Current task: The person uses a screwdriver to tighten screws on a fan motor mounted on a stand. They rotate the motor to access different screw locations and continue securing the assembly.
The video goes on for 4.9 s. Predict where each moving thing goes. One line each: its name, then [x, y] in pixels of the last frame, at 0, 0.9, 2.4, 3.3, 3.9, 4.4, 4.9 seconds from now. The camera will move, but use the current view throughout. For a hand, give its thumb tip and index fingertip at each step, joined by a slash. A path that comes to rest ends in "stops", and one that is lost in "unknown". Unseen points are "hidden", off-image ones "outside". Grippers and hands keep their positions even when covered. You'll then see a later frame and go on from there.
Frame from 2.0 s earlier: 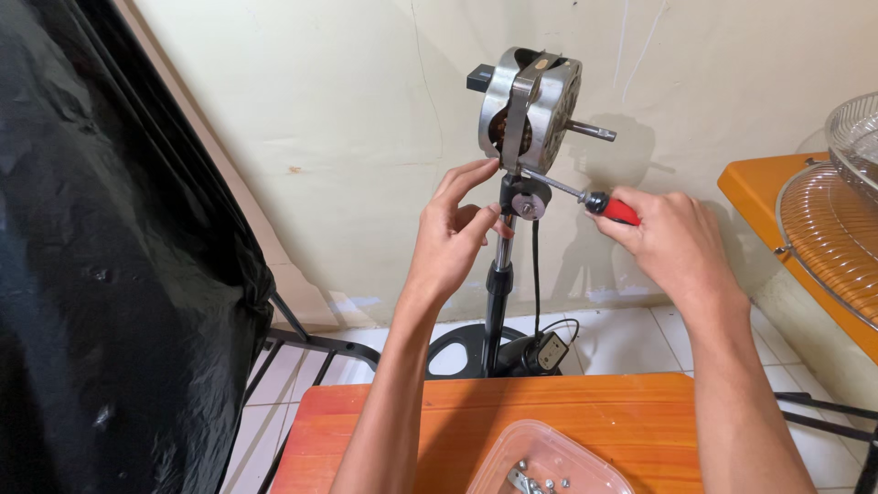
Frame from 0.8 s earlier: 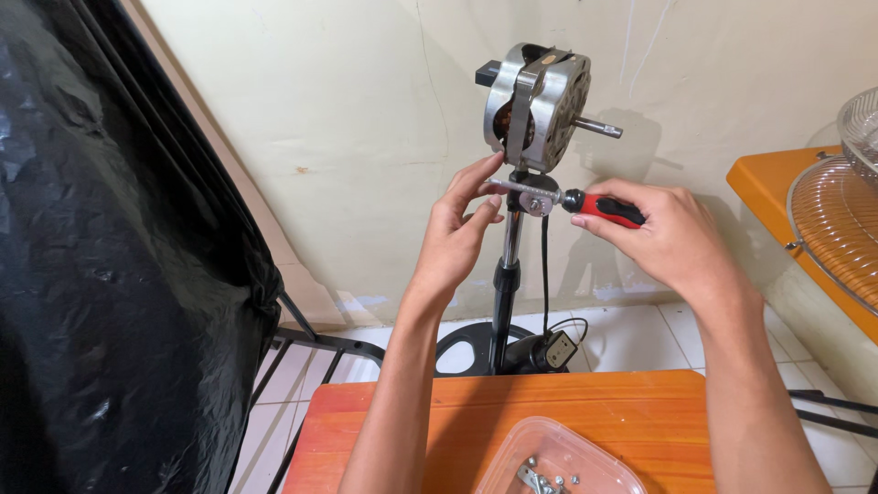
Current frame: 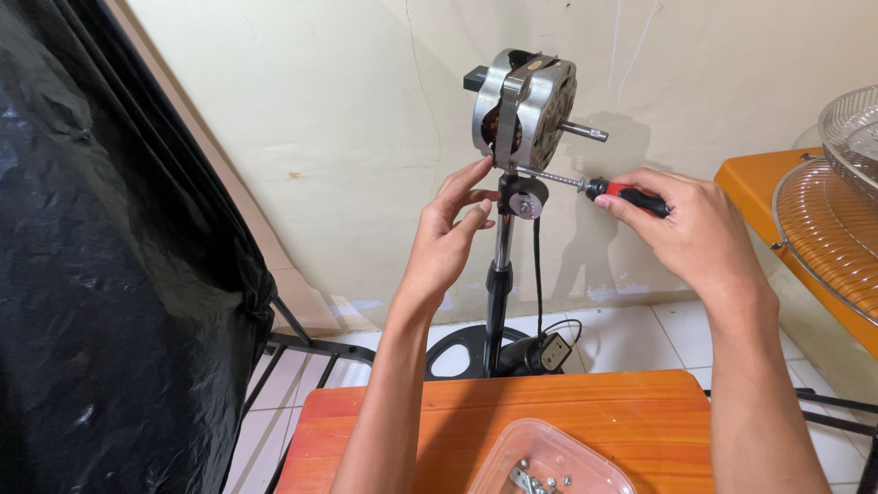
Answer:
red and black screwdriver: [593, 188] [585, 204] [576, 193] [598, 178] [597, 178] [591, 197] [583, 204]
right hand: [603, 201]/[616, 186] [601, 197]/[596, 224] [583, 208]/[599, 192] [615, 197]/[619, 170] [614, 195]/[619, 167] [602, 216]/[610, 191] [588, 220]/[598, 213]

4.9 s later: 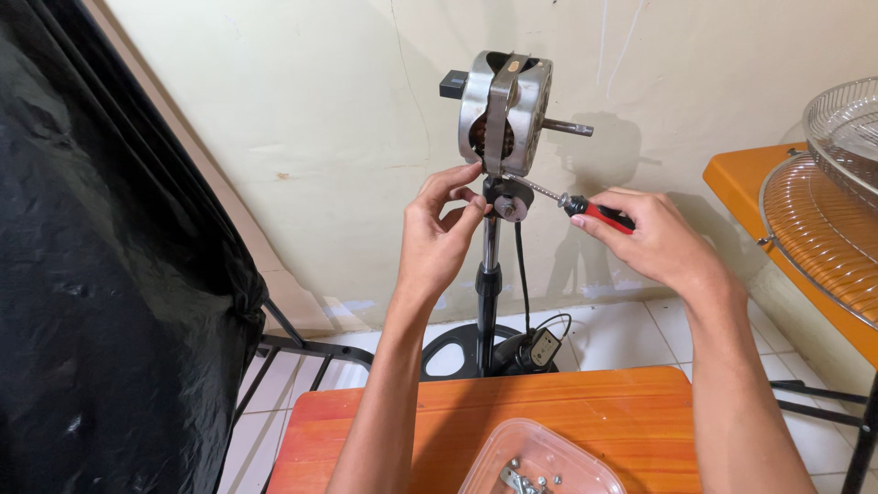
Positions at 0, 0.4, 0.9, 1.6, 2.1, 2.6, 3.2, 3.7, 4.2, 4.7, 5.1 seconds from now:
red and black screwdriver: [571, 203] [573, 203] [577, 183] [580, 187] [579, 185] [578, 180] [566, 189] [562, 192] [569, 184] [569, 181] [575, 188]
left hand: [481, 200]/[483, 166] [481, 202]/[483, 166] [481, 206]/[479, 162] [484, 208]/[484, 164] [482, 208]/[482, 163] [482, 210]/[482, 162] [464, 189]/[457, 159] [482, 199]/[471, 163] stops
right hand: [576, 219]/[586, 212] [580, 220]/[579, 220] [584, 206]/[591, 169] [581, 203]/[609, 186] [593, 200]/[597, 177] [595, 195]/[592, 163] [578, 206]/[580, 176] [569, 212]/[574, 182] [580, 206]/[579, 167] [591, 201]/[582, 169] [588, 202]/[607, 166]

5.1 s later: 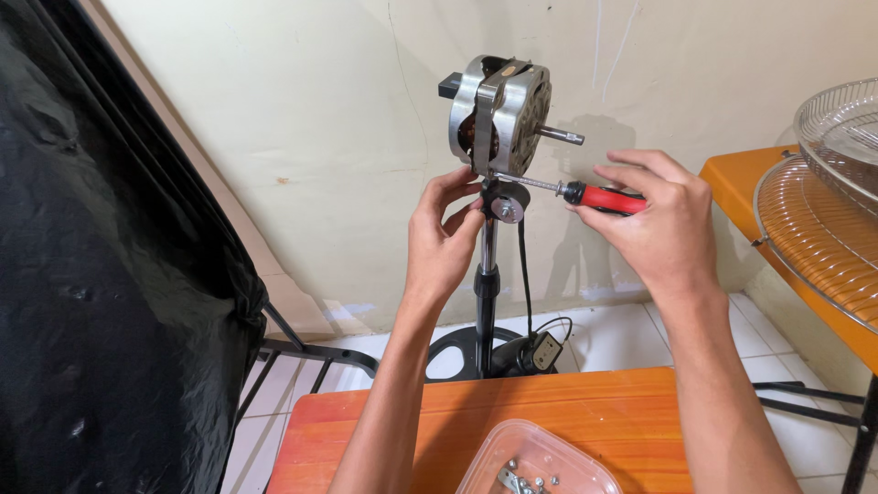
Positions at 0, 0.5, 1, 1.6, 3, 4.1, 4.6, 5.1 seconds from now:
red and black screwdriver: [569, 191] [570, 195] [567, 195] [564, 199] stops
right hand: [583, 205]/[600, 169] [584, 208]/[594, 196] [577, 212]/[579, 183] [575, 217]/[579, 189] [568, 222]/[575, 192] [553, 223]/[561, 190] [571, 226]/[553, 186] [575, 214]/[555, 185]

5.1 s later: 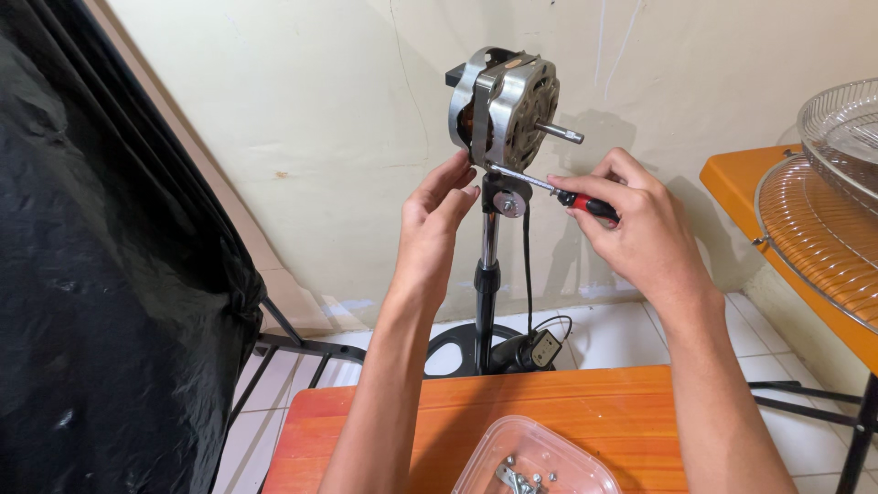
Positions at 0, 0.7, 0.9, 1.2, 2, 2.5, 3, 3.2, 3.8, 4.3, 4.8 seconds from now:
red and black screwdriver: [561, 196] [560, 195] [561, 196] [561, 197] [532, 197] [542, 186] [549, 184] [545, 188] stops
left hand: [470, 193]/[466, 154] [476, 191]/[460, 152] [468, 189]/[453, 152] [470, 185]/[461, 154] [473, 185]/[464, 153] [484, 197]/[479, 167] [480, 191]/[478, 163] [476, 191]/[476, 162] [473, 183]/[477, 164] [469, 169]/[476, 171] [470, 169]/[478, 173]
right hand: [575, 210]/[554, 180] [574, 212]/[554, 182] [576, 212]/[553, 182] [576, 214]/[553, 183] [509, 209]/[508, 191] [510, 182]/[511, 182] [516, 175]/[512, 176] [512, 174]/[510, 181] [511, 177]/[509, 180] [508, 176]/[506, 178] [503, 178]/[502, 176]

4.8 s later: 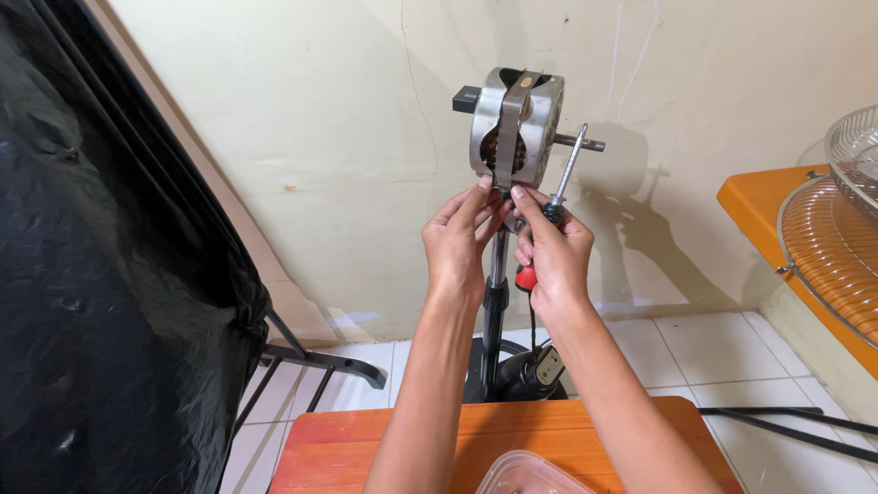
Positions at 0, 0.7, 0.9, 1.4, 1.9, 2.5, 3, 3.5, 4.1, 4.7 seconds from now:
long silver bolt: [502, 189] [502, 191] [507, 190] [519, 189] [520, 188] [518, 188] hidden hidden hidden hidden
left hand: [485, 184]/[492, 189] [488, 186]/[488, 181] [496, 189]/[495, 183] [505, 187]/[506, 186] [505, 186]/[508, 186] [503, 188]/[507, 190] [504, 186]/[488, 185] [503, 187]/[494, 181] [494, 181]/[479, 183] [492, 183]/[468, 181]
right hand: [519, 196]/[517, 193] [515, 195]/[522, 191] [522, 191]/[530, 189] [532, 188]/[536, 188] [534, 186]/[538, 187] [531, 186]/[537, 188] [530, 186]/[536, 188] [529, 187]/[535, 188] [527, 188]/[533, 189] [527, 189]/[524, 188]

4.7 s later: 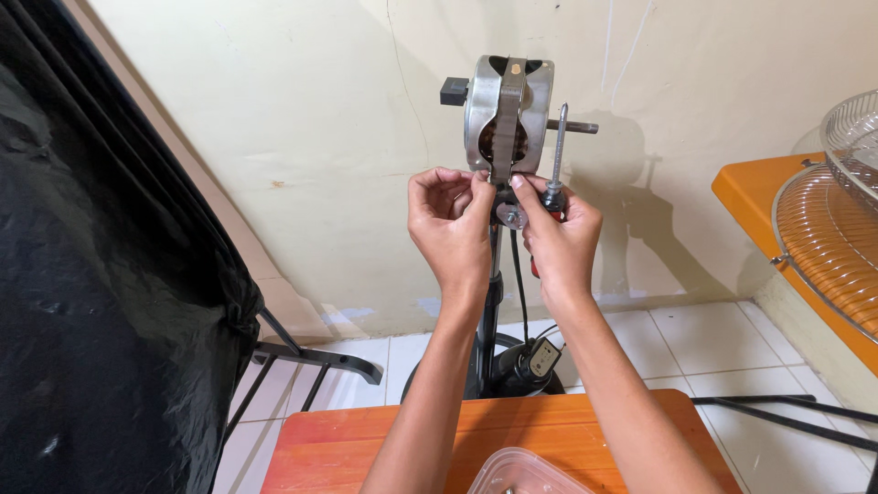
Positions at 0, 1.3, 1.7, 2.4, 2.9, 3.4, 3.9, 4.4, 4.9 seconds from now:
red and black screwdriver: [553, 192] [576, 189] [588, 189] [590, 335] [599, 432] [589, 357] [561, 282] [466, 168] [455, 164]
long silver bolt: hidden [530, 178] [538, 183] [552, 356] [556, 474] hidden hidden hidden hidden
small metal nut: [481, 173] [468, 175] [449, 179] [528, 360] hidden hidden hidden hidden hidden
left hand: [481, 177]/[457, 176] [469, 179]/[446, 175] [451, 180]/[427, 173] [518, 360]/[500, 332] [530, 479]/[521, 440] [573, 437]/[540, 378] [569, 342]/[561, 310] [485, 207]/[492, 171] [469, 196]/[471, 170]
right hand: [518, 183]/[515, 182] [550, 179]/[551, 200] [558, 179]/[554, 199] [564, 353]/[565, 353] [573, 469]/[571, 456] [591, 369]/[561, 347] [557, 295]/[534, 269] [612, 169]/[581, 138] [599, 167]/[581, 128]

